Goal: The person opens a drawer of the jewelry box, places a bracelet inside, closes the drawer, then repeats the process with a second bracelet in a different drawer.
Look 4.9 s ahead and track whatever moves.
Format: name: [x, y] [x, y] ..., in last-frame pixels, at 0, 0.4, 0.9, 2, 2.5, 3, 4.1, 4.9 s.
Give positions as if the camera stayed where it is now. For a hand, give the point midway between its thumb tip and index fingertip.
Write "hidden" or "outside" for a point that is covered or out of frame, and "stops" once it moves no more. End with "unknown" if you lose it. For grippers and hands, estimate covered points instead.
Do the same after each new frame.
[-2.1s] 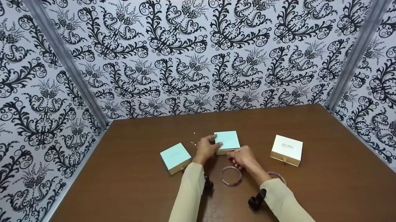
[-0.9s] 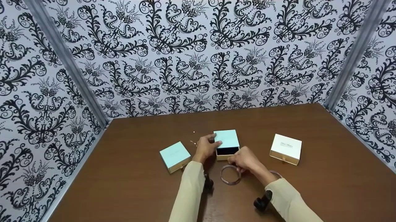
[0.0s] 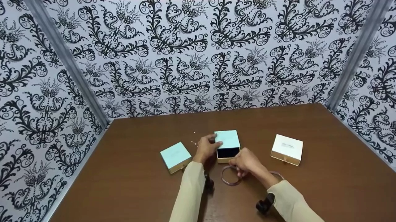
pale purple bangle bracelet: [231, 175] [231, 175] [231, 175] [231, 175] [232, 177] [233, 176] [232, 164] [231, 157]
right hand: [234, 168] [234, 170] [233, 170] [239, 176] [242, 176] [242, 174] [242, 163] [240, 157]

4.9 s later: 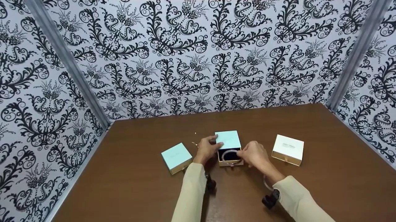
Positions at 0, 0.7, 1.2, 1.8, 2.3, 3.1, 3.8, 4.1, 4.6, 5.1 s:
right hand: [241, 158] [240, 155] [239, 154] [239, 154] [237, 154] [235, 165] [231, 168] stops

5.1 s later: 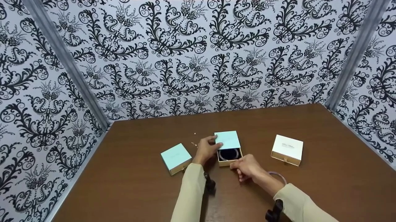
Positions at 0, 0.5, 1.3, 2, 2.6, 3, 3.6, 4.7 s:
gold drawer of mint jewelry box: [230, 158] [229, 157] [227, 155] [226, 154] stops
left hand: [221, 141] [221, 141] [221, 141] [221, 141] [222, 142] [222, 141] [221, 141] [247, 140]
right hand: [232, 170] [232, 169] [230, 163] [229, 161] [228, 159] [228, 158] [229, 157] [275, 135]

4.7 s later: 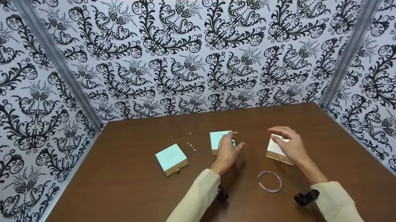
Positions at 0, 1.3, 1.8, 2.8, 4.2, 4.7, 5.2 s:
gold drawer of white jewelry box: [279, 158] [279, 158] [284, 160] [286, 159] [282, 163] stops
left hand: [242, 140] [276, 159] [283, 161] [285, 164] [281, 171] [281, 175] [280, 178]
right hand: [271, 134] [291, 142] stops

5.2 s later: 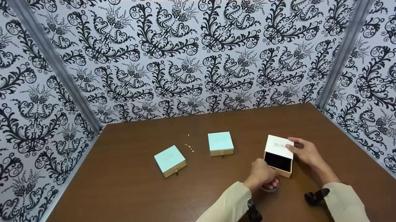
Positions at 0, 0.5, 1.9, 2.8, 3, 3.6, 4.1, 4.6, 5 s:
pale purple bangle bracelet: [268, 182] [268, 182] [269, 183] [276, 173] [276, 170] [275, 164] [276, 162] stops

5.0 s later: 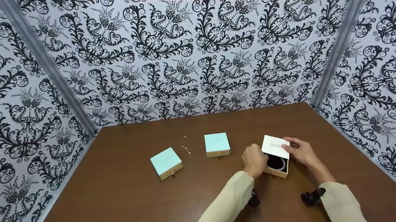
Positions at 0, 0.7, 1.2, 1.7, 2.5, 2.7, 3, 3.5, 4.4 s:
left hand: [264, 158] [265, 162] [274, 172] [274, 176] [273, 176] [272, 175] [273, 173] [273, 171] [275, 166]

